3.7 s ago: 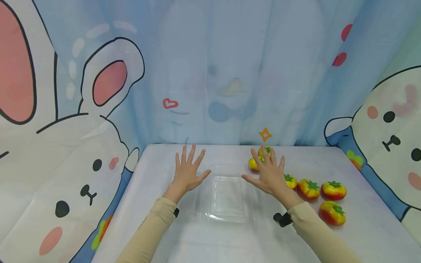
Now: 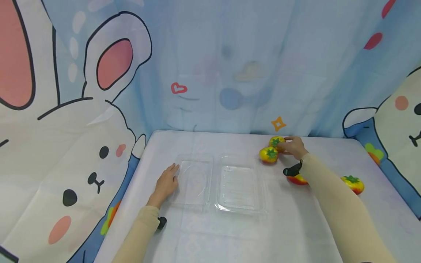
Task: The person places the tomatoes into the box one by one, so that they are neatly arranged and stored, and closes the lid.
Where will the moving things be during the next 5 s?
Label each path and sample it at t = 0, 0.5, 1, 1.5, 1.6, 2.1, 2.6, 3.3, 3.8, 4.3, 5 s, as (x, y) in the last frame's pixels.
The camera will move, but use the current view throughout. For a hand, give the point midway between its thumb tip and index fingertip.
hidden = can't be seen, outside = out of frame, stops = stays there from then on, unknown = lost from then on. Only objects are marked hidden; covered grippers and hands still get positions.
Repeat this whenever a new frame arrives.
red-yellow tomato: (277, 144) (274, 139) (254, 146) (234, 162) (232, 165) (230, 169) stops
right hand: (291, 142) (287, 136) (267, 144) (247, 159) (245, 162) (242, 167) (242, 167) (245, 165) (245, 167) (244, 166) (249, 158)

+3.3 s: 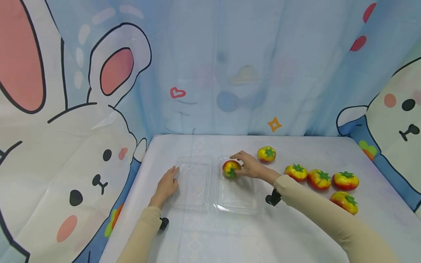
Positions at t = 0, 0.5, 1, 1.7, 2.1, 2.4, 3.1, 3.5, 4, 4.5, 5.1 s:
red-yellow tomato: (266, 154) (266, 154) (266, 154) (266, 154) (266, 154) (266, 154) (266, 154) (265, 155) (264, 156) (266, 150) (248, 148)
right hand: (243, 164) (243, 166) (242, 165) (247, 158) (269, 140) (282, 143) (283, 150) (281, 150) (278, 151) (280, 146) (263, 144)

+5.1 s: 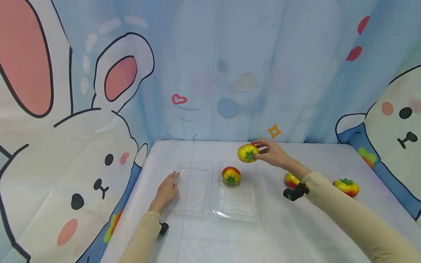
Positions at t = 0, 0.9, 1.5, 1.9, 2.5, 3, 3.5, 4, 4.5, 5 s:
red-yellow tomato: (248, 153) (230, 180) (228, 186) stops
right hand: (263, 150) (242, 175) (240, 181) (241, 182) (243, 181) (244, 183) (243, 182) (242, 182) (257, 164) (289, 156)

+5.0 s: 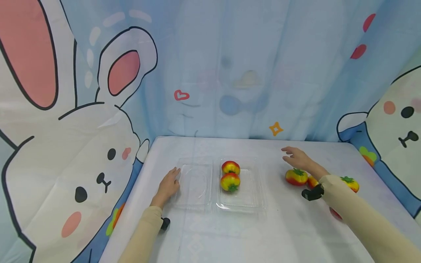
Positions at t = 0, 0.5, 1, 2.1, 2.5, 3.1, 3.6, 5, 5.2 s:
red-yellow tomato: (297, 177) (297, 177) (293, 177) (288, 179) (287, 179) (271, 162) (250, 167) (233, 196) (233, 196)
right hand: (291, 153) (301, 161) (298, 164) (296, 169) (295, 169) (281, 155) (262, 161) (244, 192) (244, 193)

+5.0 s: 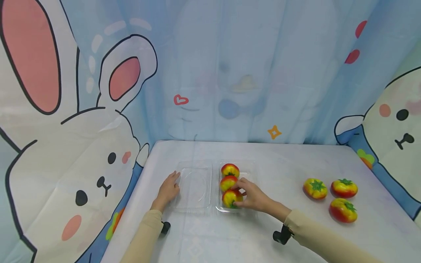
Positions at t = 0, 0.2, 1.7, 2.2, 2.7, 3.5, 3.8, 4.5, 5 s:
red-yellow tomato: (344, 188) (344, 188) (344, 188) (342, 188) (341, 187) (288, 155) (262, 158) (247, 172) (247, 174)
right hand: (243, 195) (243, 196) (335, 159) (355, 177) (352, 178) (299, 147) (272, 151) (257, 166) (256, 169)

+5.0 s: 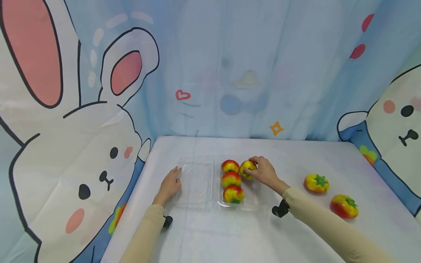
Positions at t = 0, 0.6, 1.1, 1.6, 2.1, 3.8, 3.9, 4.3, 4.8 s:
red-yellow tomato: (316, 183) (316, 183) (316, 183) (316, 183) (316, 183) (316, 183) (314, 183) (308, 178) (268, 168)
right hand: (257, 165) (258, 163) (258, 164) (257, 162) (256, 167) (325, 176) (324, 176) (317, 173) (280, 164)

